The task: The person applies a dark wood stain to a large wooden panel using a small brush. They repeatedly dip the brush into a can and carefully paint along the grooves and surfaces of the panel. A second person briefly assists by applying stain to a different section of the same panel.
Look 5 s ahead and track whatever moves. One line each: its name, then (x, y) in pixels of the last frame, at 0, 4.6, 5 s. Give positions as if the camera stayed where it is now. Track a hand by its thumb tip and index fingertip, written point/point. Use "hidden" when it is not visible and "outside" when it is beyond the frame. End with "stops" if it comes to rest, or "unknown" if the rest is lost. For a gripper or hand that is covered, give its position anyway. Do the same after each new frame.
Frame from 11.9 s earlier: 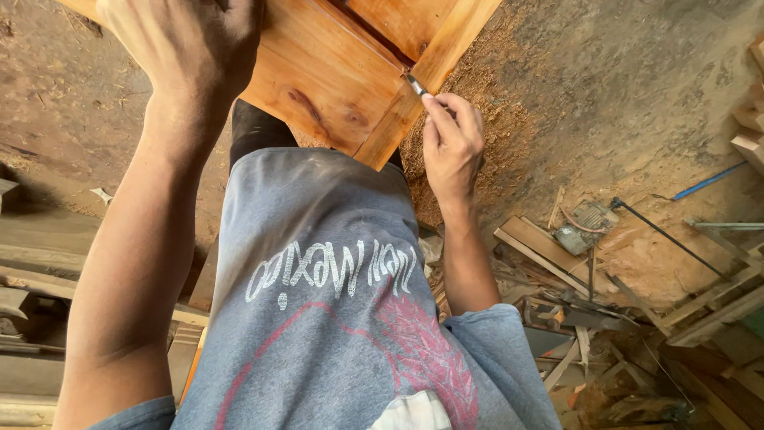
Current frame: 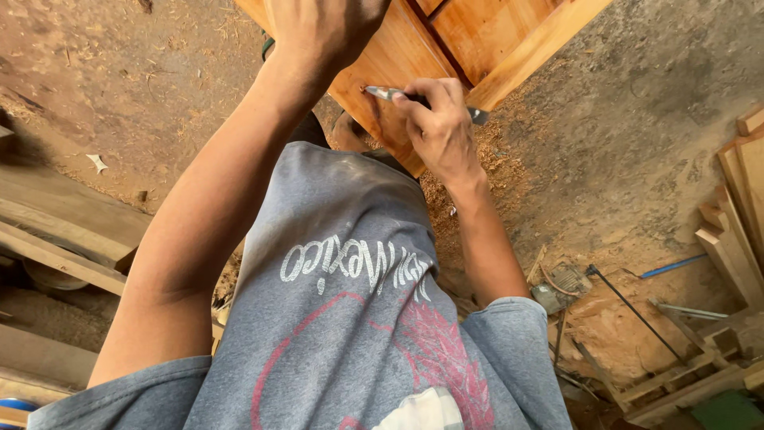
small dark-handled applicator knife: (412, 100) (435, 104) (493, 148)
right hand: (409, 112)/(401, 98) (443, 131)/(444, 115) (495, 158)/(500, 140)

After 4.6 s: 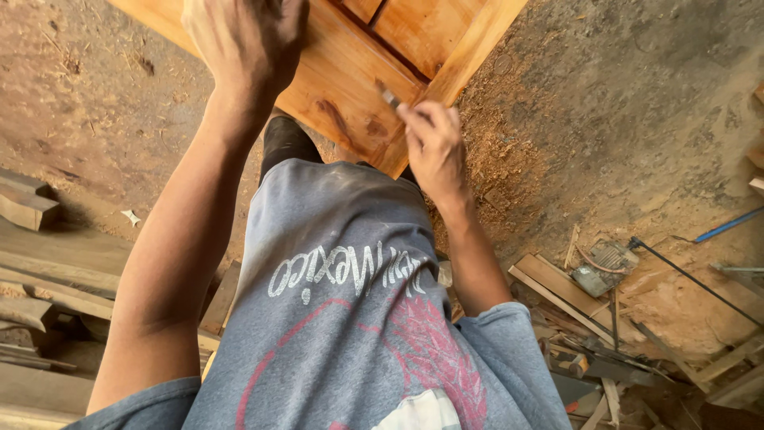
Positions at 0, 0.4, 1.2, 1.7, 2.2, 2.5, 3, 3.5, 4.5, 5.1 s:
small dark-handled applicator knife: (395, 104) (462, 136) (445, 85) (447, 80) (449, 133) (481, 141) (475, 127) (482, 56) (444, 75) (250, 33)
small tin can of stain: hidden (280, 13) (282, 13) (283, 15) (283, 15) (287, 16) (284, 18) (279, 7) (265, 9) (244, 12)
round metal can lid: hidden outside outside outside outside outside (269, 0) outside (263, 16) outside
right hand: (409, 129)/(406, 112) (466, 144)/(467, 126) (459, 109)/(456, 91) (459, 108)/(455, 92) (447, 146)/(449, 134) (483, 152)/(485, 139) (480, 131)/(477, 120) (492, 78)/(489, 63) (444, 101)/(451, 62) (266, 61)/(266, 32)

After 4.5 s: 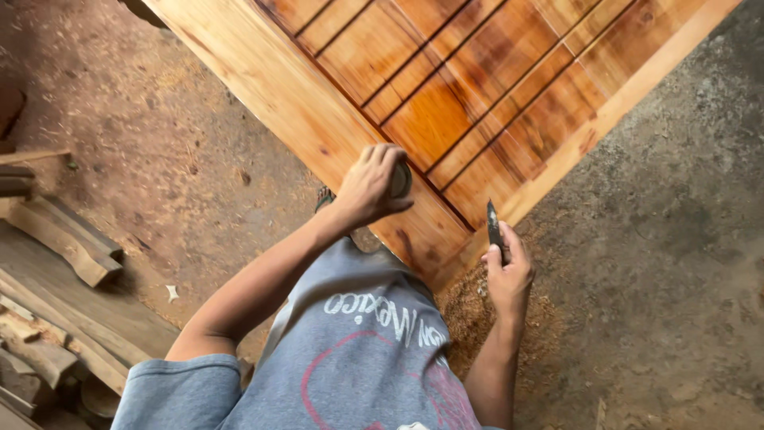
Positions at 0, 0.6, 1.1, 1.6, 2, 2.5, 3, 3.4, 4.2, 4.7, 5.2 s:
small dark-handled applicator knife: (494, 231) (399, 192) (398, 203) (508, 242) (516, 221) (514, 228) (526, 208) (537, 207) (508, 216) (506, 234) (542, 196)
small tin can of stain: (398, 178) (385, 177) (385, 177) (400, 183) (408, 184) (413, 186) stops
round metal can lid: (398, 182) (337, 154) (317, 154) (385, 189) (408, 184) (413, 187) stops
left hand: (412, 196)/(402, 155) (349, 176)/(348, 138) (328, 177)/(329, 139) (396, 209)/(402, 162) (427, 197)/(430, 164) (427, 193)/(429, 168) stops
right hand: (493, 247)/(500, 224) (405, 206)/(409, 193) (398, 207)/(405, 193) (506, 250)/(510, 238) (518, 235)/(521, 223) (520, 238)/(522, 228) (530, 226)/(531, 217) (539, 218)/(539, 208) (519, 224)/(515, 215) (524, 238)/(518, 230) (544, 211)/(542, 201)

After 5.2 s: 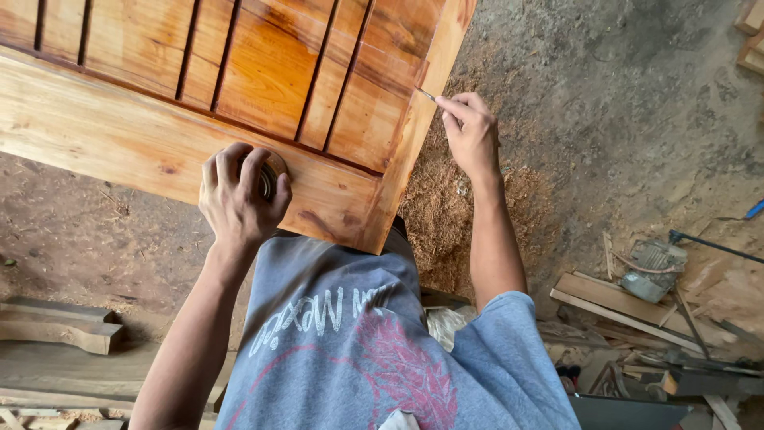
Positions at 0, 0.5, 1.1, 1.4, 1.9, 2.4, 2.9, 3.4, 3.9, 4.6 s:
small dark-handled applicator knife: (434, 99) (430, 143) (450, 169) (448, 159) (435, 170) (374, 182) (237, 178) (161, 179) (153, 177) (153, 176)
small tin can of stain: (266, 173) (262, 169) (266, 171) (264, 173) (260, 174) (254, 172) (67, 164) outside stops
round metal can lid: (258, 182) (254, 178) (256, 181) (255, 181) (256, 184) (253, 178) (49, 181) outside stops
left hand: (281, 175)/(266, 152) (279, 174)/(264, 150) (280, 177)/(264, 157) (278, 177)/(263, 156) (279, 175)/(259, 151) (284, 196)/(262, 149) (94, 191)/(39, 141) (0, 149)/outside outside (1, 151)/outside
right hand: (443, 115)/(437, 104) (438, 155)/(432, 143) (456, 177)/(454, 169) (452, 164)/(451, 155) (439, 172)/(436, 160) (377, 190)/(378, 174) (243, 189)/(239, 167) (174, 194)/(161, 178) stops

